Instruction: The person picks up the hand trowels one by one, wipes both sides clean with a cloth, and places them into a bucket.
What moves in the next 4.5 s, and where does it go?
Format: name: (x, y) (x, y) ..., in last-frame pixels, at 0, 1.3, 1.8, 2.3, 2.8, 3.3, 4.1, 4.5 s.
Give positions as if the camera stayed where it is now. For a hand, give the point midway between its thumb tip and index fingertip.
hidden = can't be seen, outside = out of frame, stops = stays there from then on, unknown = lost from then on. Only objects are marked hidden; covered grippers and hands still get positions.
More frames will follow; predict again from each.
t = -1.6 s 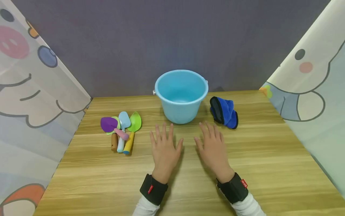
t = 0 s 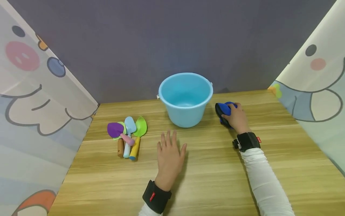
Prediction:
purple trowel with pink handle: (120, 133) (117, 130) (117, 130) (116, 129) (115, 122) (121, 106) (165, 96) (180, 100)
left hand: (179, 140) (119, 136) (115, 135) (114, 136) (120, 133) (122, 115) (163, 110) (174, 113)

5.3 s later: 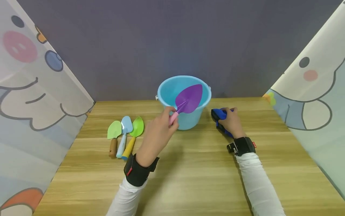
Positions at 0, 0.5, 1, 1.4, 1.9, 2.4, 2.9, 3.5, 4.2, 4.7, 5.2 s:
purple trowel with pink handle: (183, 106) (184, 107) (183, 108) (178, 109) (172, 117) hidden hidden hidden (175, 120) (177, 119) (179, 117)
blue cloth with black trim: (221, 119) (235, 101) (231, 94) (200, 106) (191, 103) (188, 105) (189, 108) (191, 108) (194, 105) (198, 105) (200, 103)
left hand: (174, 116) (175, 118) (174, 120) (172, 124) (172, 120) (173, 122) (174, 126) (173, 128) (174, 124) stops
right hand: (223, 114) (239, 96) (232, 92) (198, 113) (186, 113) (180, 113) (182, 116) (183, 116) (187, 113) (191, 111) (193, 110)

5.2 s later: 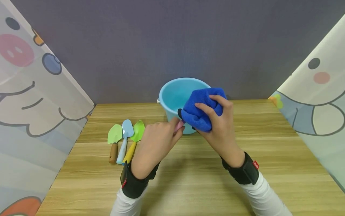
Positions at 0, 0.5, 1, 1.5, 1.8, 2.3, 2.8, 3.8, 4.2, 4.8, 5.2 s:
purple trowel with pink handle: (181, 124) (182, 122) (183, 120) (185, 119) (185, 118) (186, 118) (187, 116) stops
blue cloth with black trim: (203, 109) (206, 107) (207, 106) (208, 105) (210, 104) (212, 103) (217, 101) (228, 97) stops
right hand: (196, 115) (198, 112) (199, 112) (201, 110) unknown

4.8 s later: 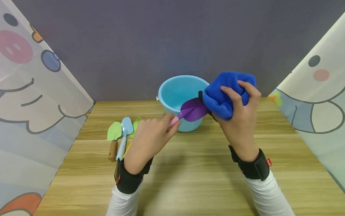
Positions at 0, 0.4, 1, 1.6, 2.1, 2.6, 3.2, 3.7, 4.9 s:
purple trowel with pink handle: (188, 112) (188, 112) (188, 111) (189, 110) (188, 107) (188, 109) (185, 107) (180, 104) (171, 115)
blue cloth with black trim: (227, 95) (227, 95) (228, 94) (236, 93) (242, 93) (243, 96) (221, 107) (200, 117) (191, 117)
left hand: (172, 126) (173, 126) (172, 124) (173, 122) (173, 120) (173, 118) (174, 117) (171, 116) (170, 115)
right hand: (221, 97) (221, 97) (222, 96) (230, 94) (235, 93) (238, 96) (214, 111) (191, 125) (184, 125)

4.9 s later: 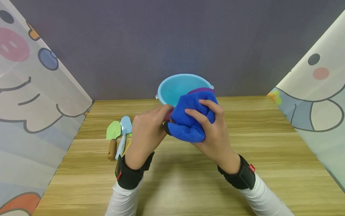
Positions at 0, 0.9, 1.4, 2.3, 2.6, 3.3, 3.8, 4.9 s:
purple trowel with pink handle: (171, 114) (171, 115) (171, 114) (171, 115) (171, 115) (173, 114) (173, 114) (179, 112)
blue cloth with black trim: (191, 116) (192, 116) (193, 116) (195, 116) (196, 116) (198, 114) (199, 114) (204, 110)

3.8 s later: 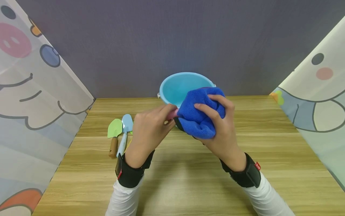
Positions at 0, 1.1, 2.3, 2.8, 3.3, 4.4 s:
purple trowel with pink handle: (175, 113) (181, 111) (189, 109) stops
blue cloth with black trim: (202, 112) (206, 108) (219, 101) (226, 98) (232, 95) (235, 94)
right hand: (195, 118) (200, 112) (215, 99) (222, 94) (229, 91) (232, 90)

